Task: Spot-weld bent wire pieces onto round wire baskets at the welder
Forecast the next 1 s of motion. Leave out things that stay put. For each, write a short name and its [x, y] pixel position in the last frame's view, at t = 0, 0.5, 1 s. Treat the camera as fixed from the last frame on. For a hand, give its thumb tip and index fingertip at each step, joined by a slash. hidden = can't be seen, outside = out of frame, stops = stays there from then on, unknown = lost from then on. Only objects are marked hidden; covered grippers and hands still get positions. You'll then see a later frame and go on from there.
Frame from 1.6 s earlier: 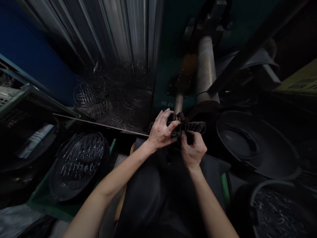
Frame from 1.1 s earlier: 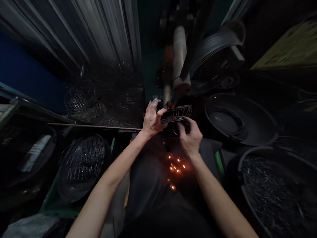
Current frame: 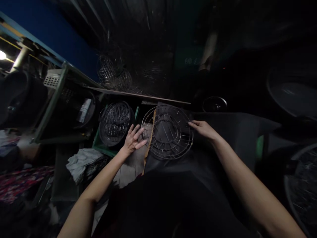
left hand: [143, 141]/[142, 139] [141, 131]/[136, 121] [138, 131]/[139, 123]
right hand: [188, 122]/[188, 124] [187, 120]/[184, 126] [195, 125]/[188, 120]

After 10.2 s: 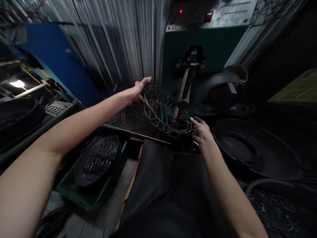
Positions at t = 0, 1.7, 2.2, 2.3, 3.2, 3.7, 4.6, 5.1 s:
round wire basket: [167, 111] [165, 115] [165, 115] [164, 111] [163, 113] [169, 108] [164, 115] [165, 127]
right hand: [189, 117]/[194, 117] [190, 121]/[181, 122] [189, 122]/[179, 122] stops

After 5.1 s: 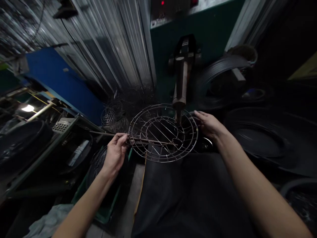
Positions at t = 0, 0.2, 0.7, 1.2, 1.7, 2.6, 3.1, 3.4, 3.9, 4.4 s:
round wire basket: [163, 133] [162, 133] [162, 133] [160, 133] [161, 133] [162, 132] [160, 127] [158, 125] [164, 120] [163, 115]
left hand: [127, 135]/[126, 137] [128, 136]/[126, 137] [128, 136]/[126, 137] [127, 135]/[126, 136] [128, 134]/[126, 136] [129, 133]/[127, 136] [129, 124]/[126, 126] [129, 124]/[126, 125] [143, 104]/[138, 110] [142, 94]/[135, 100]
right hand: [189, 112]/[190, 116] [195, 126]/[194, 130] [201, 118]/[193, 129] [195, 122]/[194, 131] [195, 124]/[193, 130] [196, 124]/[198, 129] [195, 125]/[195, 130] [193, 127]/[189, 130] [193, 127]/[186, 129] [191, 121]/[186, 122]

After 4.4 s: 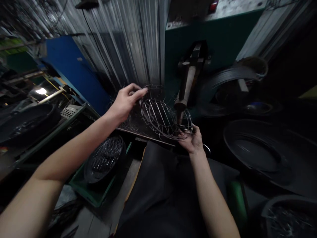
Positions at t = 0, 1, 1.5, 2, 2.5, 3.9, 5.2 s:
round wire basket: [165, 114] [159, 123] [161, 124] [161, 124] [162, 123] [144, 142] [158, 186]
left hand: [148, 92]/[141, 96] [130, 120]/[127, 123] [130, 122]/[127, 125] [131, 125]/[128, 127] [132, 122]/[129, 126] [143, 147]/[143, 137] [166, 211]/[165, 201]
right hand: [191, 124]/[186, 124] [183, 123]/[183, 123] [184, 123]/[185, 123] [183, 123]/[186, 124] [184, 122]/[187, 124] [151, 138]/[153, 141] [164, 190]/[164, 193]

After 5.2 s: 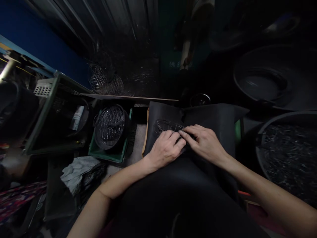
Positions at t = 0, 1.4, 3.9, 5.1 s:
round wire basket: [173, 131] [175, 132] [185, 116] [188, 111]
left hand: [185, 146]/[182, 140] [187, 144]/[187, 142] [168, 109]/[167, 99] [152, 93]/[165, 90]
right hand: [181, 132]/[179, 135] [187, 132]/[184, 135] [213, 110]/[207, 113] [292, 33]/[277, 33]

